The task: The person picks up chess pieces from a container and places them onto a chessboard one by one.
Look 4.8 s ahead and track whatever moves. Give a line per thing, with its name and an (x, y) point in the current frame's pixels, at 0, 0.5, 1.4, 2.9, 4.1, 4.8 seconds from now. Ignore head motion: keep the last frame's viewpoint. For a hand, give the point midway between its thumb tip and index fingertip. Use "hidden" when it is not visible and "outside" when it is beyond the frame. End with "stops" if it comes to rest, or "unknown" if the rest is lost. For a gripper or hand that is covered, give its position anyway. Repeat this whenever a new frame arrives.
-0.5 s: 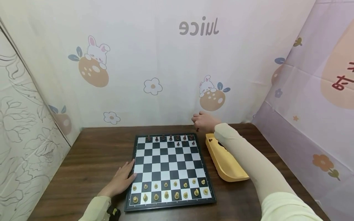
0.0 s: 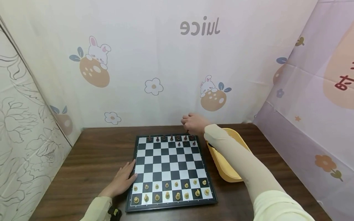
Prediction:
dark brown chess pawn: (188, 132) (176, 138) (170, 145) stops
right hand: (192, 130) (181, 137) (175, 142) (204, 130) (233, 140) (240, 151)

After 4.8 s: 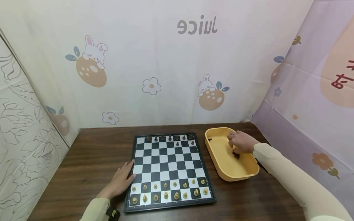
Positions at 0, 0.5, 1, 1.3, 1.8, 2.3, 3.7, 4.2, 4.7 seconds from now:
dark brown chess pawn: hidden (234, 151) (234, 152) (234, 152) (233, 151) (231, 146) (185, 135) (174, 138) (164, 143)
right hand: (239, 150) (244, 153) (244, 156) (244, 156) (245, 153) (237, 145) (191, 135) (179, 137) (169, 142)

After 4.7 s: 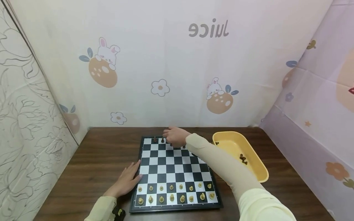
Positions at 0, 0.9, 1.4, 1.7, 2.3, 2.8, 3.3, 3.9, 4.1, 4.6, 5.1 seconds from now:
dark brown chess pawn: (242, 156) (242, 156) hidden hidden hidden hidden hidden hidden hidden (241, 159) (232, 153)
right hand: (175, 144) (175, 143) (188, 143) (198, 143) (222, 145) (240, 153) (248, 159) (250, 162) (249, 162) (248, 162) (240, 154)

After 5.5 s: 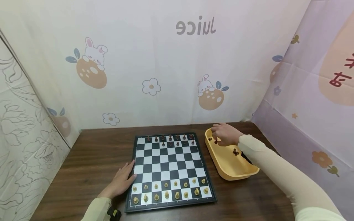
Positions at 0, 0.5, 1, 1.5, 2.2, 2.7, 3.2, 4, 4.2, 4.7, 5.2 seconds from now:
dark brown chess pawn: (216, 142) (204, 138) (185, 139) (167, 140) (156, 142) stops
right hand: (223, 142) (210, 139) (191, 140) (173, 140) (161, 142) (160, 143) (165, 139) (191, 130) (200, 129) (221, 137) (235, 147)

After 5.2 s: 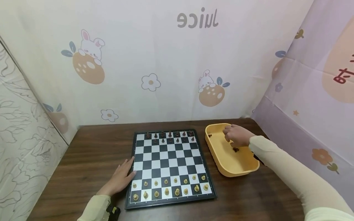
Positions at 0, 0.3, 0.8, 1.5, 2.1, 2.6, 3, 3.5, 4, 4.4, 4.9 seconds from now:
dark brown chess pawn: (235, 149) hidden hidden hidden (230, 144) (219, 131) (206, 129) (187, 130) (165, 134) (155, 136) (147, 140)
right hand: (235, 144) (239, 148) (242, 150) (241, 151) (236, 145) (224, 132) (211, 130) (193, 132) (171, 136) (160, 138) (151, 142)

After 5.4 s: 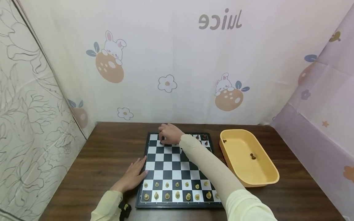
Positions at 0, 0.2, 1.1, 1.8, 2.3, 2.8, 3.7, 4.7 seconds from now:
right hand: (166, 143) (166, 142) (198, 134) (228, 137) (237, 143) (235, 144) (234, 146) (237, 142)

